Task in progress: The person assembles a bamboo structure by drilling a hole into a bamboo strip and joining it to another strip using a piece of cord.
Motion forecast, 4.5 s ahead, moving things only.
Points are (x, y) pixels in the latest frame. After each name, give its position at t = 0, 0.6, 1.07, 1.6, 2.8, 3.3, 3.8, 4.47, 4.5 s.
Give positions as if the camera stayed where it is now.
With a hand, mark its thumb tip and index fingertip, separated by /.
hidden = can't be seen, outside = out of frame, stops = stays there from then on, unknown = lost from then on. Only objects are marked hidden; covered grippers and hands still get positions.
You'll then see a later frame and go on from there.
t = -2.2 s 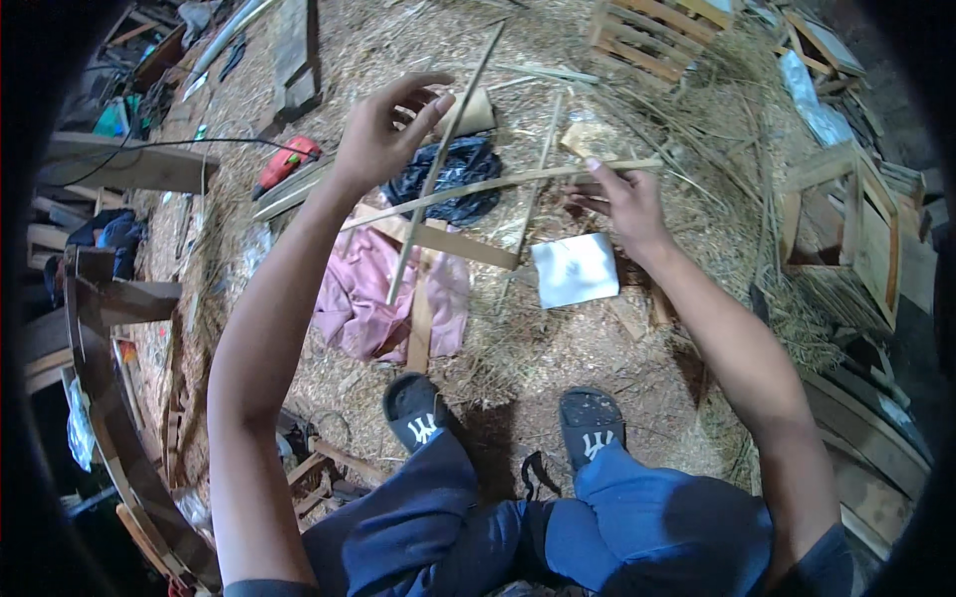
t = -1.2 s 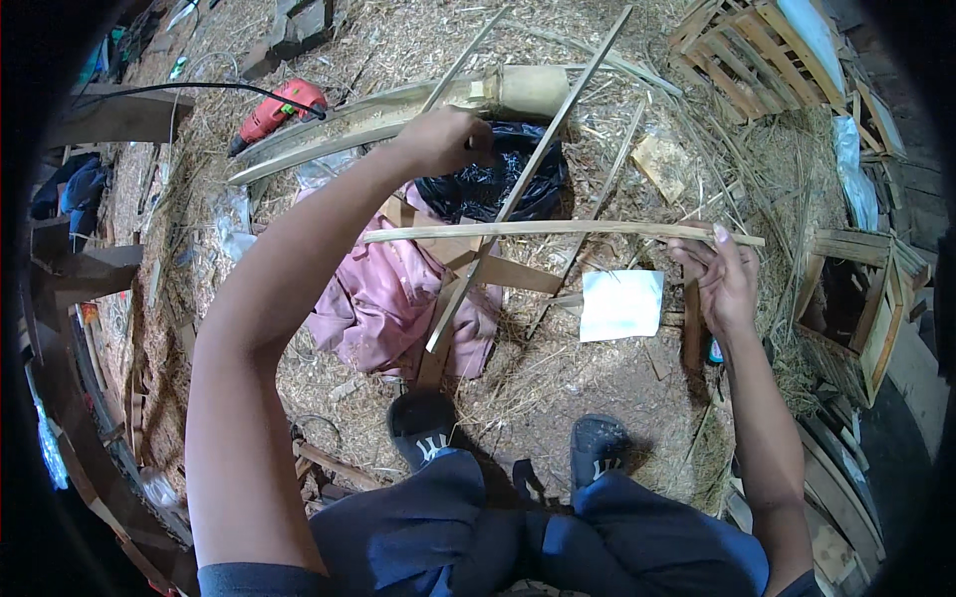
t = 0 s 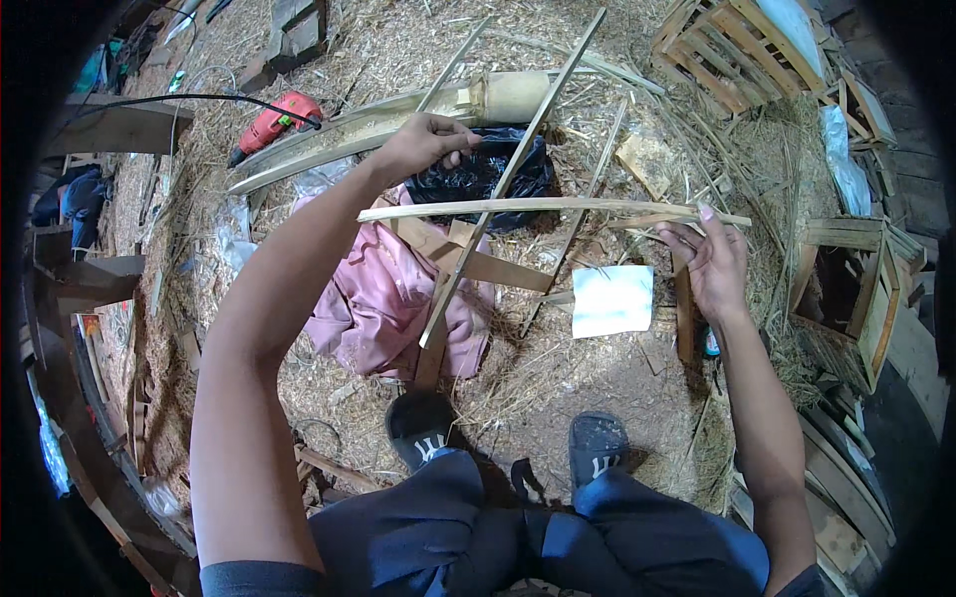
cross of two joined bamboo strips: (491, 204) (491, 204) (478, 204) (485, 196) (500, 174) (494, 189) stops
left hand: (477, 137)/(476, 144) (468, 145)/(473, 145) (462, 152)/(461, 151) (395, 85)/(403, 77) (667, 172)/(659, 153) (653, 170)/(648, 155) (664, 170)/(665, 158) (658, 184)/(662, 171) (657, 183)/(661, 171)
right hand: (703, 203)/(683, 211) (703, 202)/(684, 211) (693, 200)/(682, 216) (678, 195)/(655, 199) (672, 188)/(649, 195) stops

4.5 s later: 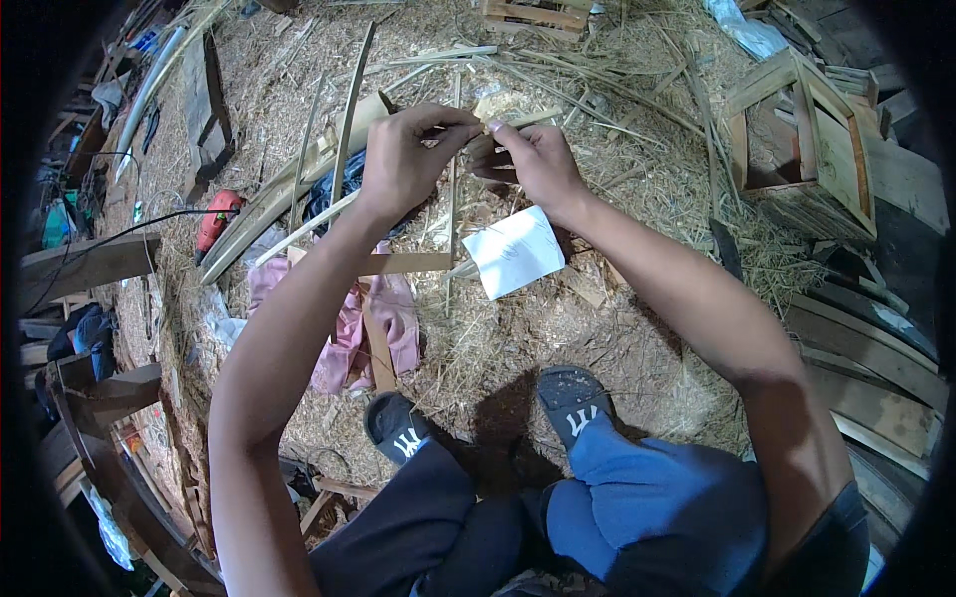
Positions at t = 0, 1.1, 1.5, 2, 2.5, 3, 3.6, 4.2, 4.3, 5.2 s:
left hand: (466, 129)/(467, 117) (464, 131)/(464, 119) (459, 144)/(465, 126) (449, 149)/(463, 125) (451, 152)/(466, 127) (455, 149)/(464, 126) (446, 161)/(467, 131) (460, 146)/(458, 131) (463, 145)/(459, 133) (388, 159)/(385, 141)

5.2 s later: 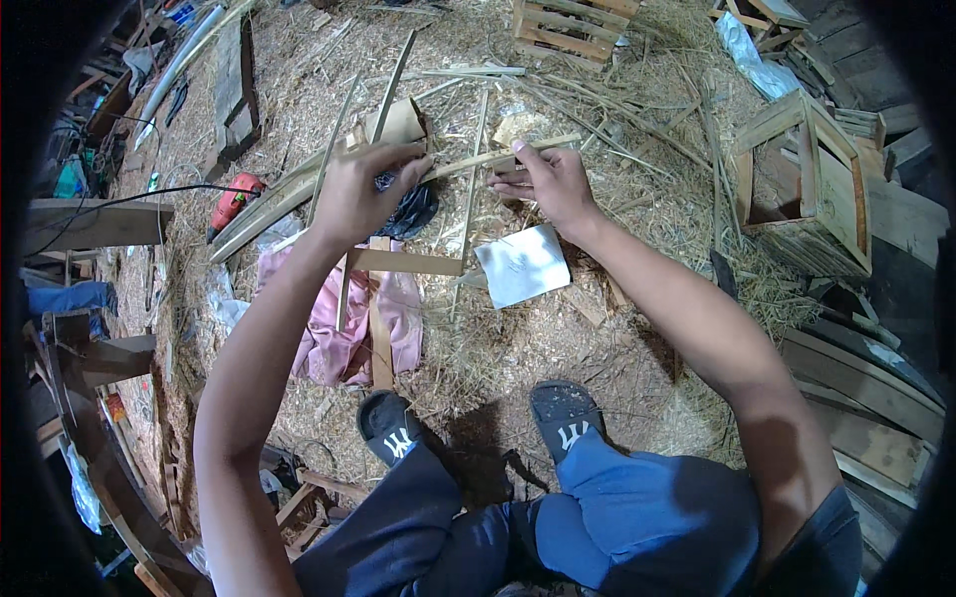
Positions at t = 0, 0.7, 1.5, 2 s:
left hand: (417, 161)/(416, 144) (390, 192)/(400, 170) unknown

